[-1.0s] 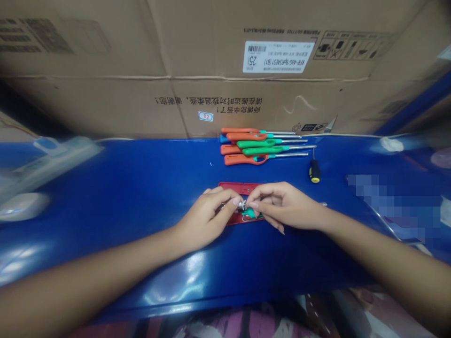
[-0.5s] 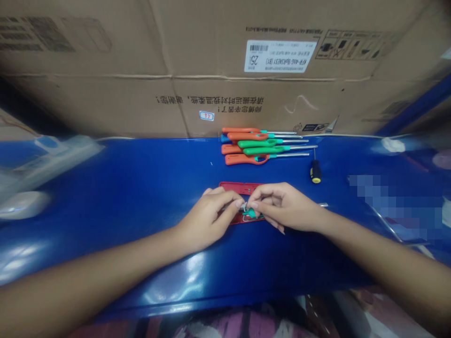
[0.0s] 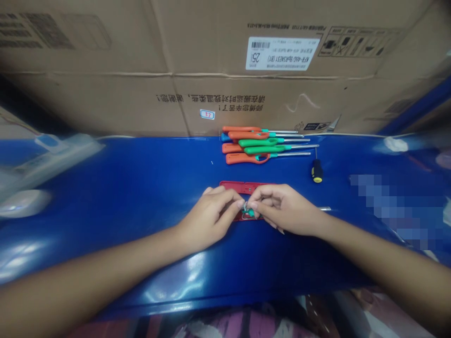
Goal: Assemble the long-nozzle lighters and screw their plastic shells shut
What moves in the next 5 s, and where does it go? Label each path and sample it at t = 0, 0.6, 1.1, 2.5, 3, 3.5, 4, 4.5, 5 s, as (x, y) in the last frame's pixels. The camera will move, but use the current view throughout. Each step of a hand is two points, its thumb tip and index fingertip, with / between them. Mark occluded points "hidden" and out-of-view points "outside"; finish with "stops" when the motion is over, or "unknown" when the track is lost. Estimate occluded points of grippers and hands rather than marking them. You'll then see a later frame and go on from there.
left hand: (242, 203)/(241, 213) (242, 202)/(239, 212) (241, 201)/(236, 213) (241, 199)/(236, 211) (240, 200)/(236, 211) (244, 206)/(242, 204) (225, 215)/(230, 211) (224, 217)/(231, 218) (220, 216)/(229, 213)
right hand: (246, 208)/(254, 211) (246, 204)/(252, 209) (241, 204)/(252, 206) (245, 205)/(250, 205) (244, 205)/(248, 206) (249, 199)/(250, 202) (249, 210)/(246, 214) (249, 217)/(245, 218) (255, 217)/(248, 217)

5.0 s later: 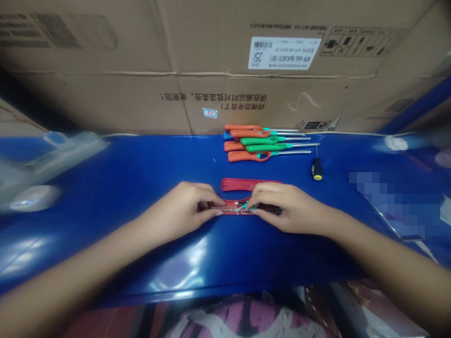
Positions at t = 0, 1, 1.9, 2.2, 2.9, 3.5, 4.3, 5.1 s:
red plastic shell half: (248, 185) (248, 185) (248, 185) (248, 185) (248, 185) (248, 183) (243, 193) (245, 198)
left hand: (223, 211)/(231, 208) (224, 215)/(229, 213) (225, 213)/(230, 213) (224, 214)/(228, 215) (224, 211)/(231, 208) (222, 207)/(226, 207) (227, 203)/(235, 191) (227, 210)/(234, 198)
right hand: (257, 212)/(249, 212) (259, 208)/(256, 211) (260, 220)/(240, 211) (259, 224)/(241, 212) (256, 206)/(250, 204) (266, 188)/(264, 187) (257, 189)/(253, 185) (259, 207)/(250, 193)

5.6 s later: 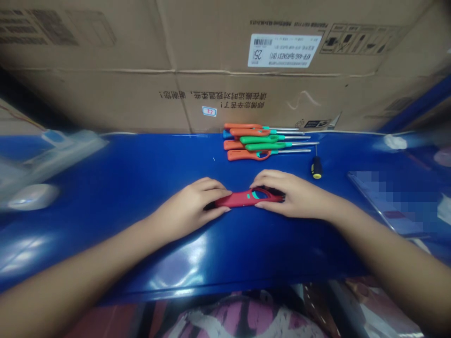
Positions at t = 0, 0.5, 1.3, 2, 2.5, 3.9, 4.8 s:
red long-nozzle lighter: (249, 200) (247, 200) (246, 196) (249, 184) (249, 196) (232, 178) (239, 202)
left hand: (229, 209)/(235, 196) (227, 207)/(231, 196) (229, 204)/(235, 192) (221, 191)/(227, 172) (228, 206)/(233, 193) (220, 191)/(224, 183) (234, 213)/(227, 215)
right hand: (260, 206)/(251, 193) (258, 206)/(250, 194) (258, 203)/(254, 199) (268, 184)/(266, 184) (256, 207)/(248, 190) (280, 171)/(277, 163) (266, 197)/(259, 198)

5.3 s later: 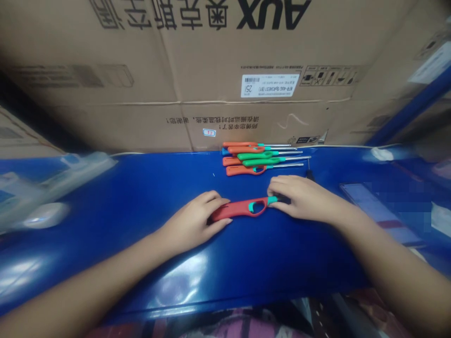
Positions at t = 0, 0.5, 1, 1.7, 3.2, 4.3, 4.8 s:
red long-nozzle lighter: (248, 207) (248, 209) (255, 215) (252, 218) (259, 218) stops
black and yellow screwdriver: (310, 175) (310, 176) (296, 154) (233, 178) (266, 179) (246, 183) (240, 186)
tiny silver screw: (214, 175) (214, 175) (214, 175) hidden (236, 218) (240, 226) (236, 227)
left hand: (231, 220)/(234, 204) (222, 215)/(226, 204) (231, 226)/(236, 211) (230, 230)/(240, 214) (236, 221)/(239, 224) (240, 233)/(241, 234) (246, 248)/(245, 215)
right hand: (271, 203)/(274, 201) (296, 176)/(309, 171) (290, 157)/(286, 147) (239, 182)/(233, 174) (286, 151)/(274, 170) (255, 189)/(257, 152) (249, 200)/(262, 157)

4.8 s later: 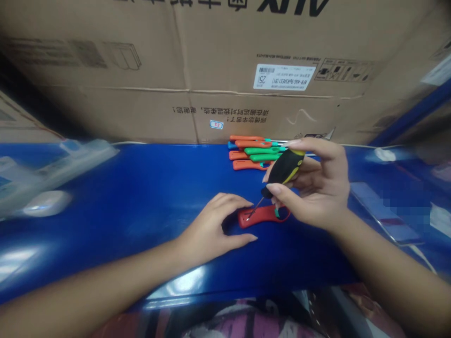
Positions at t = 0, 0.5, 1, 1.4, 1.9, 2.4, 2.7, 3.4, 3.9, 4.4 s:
black and yellow screwdriver: (280, 175) (272, 180) (270, 188) (261, 183) (259, 178) (262, 183) (267, 187) stops
left hand: (257, 241)/(255, 209) (247, 229)/(254, 210) (248, 228)/(255, 211) (248, 227)/(254, 212) (247, 229)/(253, 212) (246, 228)/(253, 211) (247, 228)/(256, 214) (247, 228)/(259, 217) (247, 229)/(257, 219) (247, 228)/(260, 215)
right hand: (268, 193)/(289, 148) (259, 202)/(280, 159) (259, 210)/(275, 171) (260, 203)/(262, 162) (257, 186)/(247, 159) (253, 184)/(243, 158) (251, 199)/(246, 171) (259, 196)/(245, 171) (262, 199)/(242, 175) (265, 192)/(245, 169)

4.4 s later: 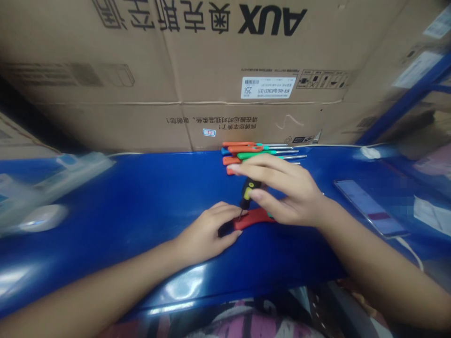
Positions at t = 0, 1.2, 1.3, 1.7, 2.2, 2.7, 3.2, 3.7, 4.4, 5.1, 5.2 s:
red long-nozzle lighter: (259, 216) (259, 217) (259, 216) (259, 216) (255, 219) (254, 218) (252, 219) (260, 215) (252, 213) (248, 172) (246, 158)
black and yellow screwdriver: (249, 192) (254, 192) (254, 192) (250, 190) (250, 198) (246, 208) (247, 209) (249, 210) (293, 148) (331, 168) (334, 169)
left hand: (241, 230)/(253, 217) (242, 231)/(250, 218) (242, 231)/(251, 215) (242, 231)/(252, 214) (243, 232)/(248, 221) (244, 233)/(248, 220) (244, 231)/(251, 218) (244, 230)/(248, 223) (226, 230)/(239, 210) (238, 184)/(228, 186) (240, 168)/(234, 165)
right hand: (250, 195)/(231, 174) (245, 204)/(238, 182) (247, 198)/(235, 176) (254, 190)/(231, 168) (246, 208)/(233, 193) (250, 200)/(236, 204) (244, 209)/(233, 208) (238, 218)/(230, 211) (285, 150)/(290, 121) (311, 173)/(308, 161) (304, 171)/(302, 153)

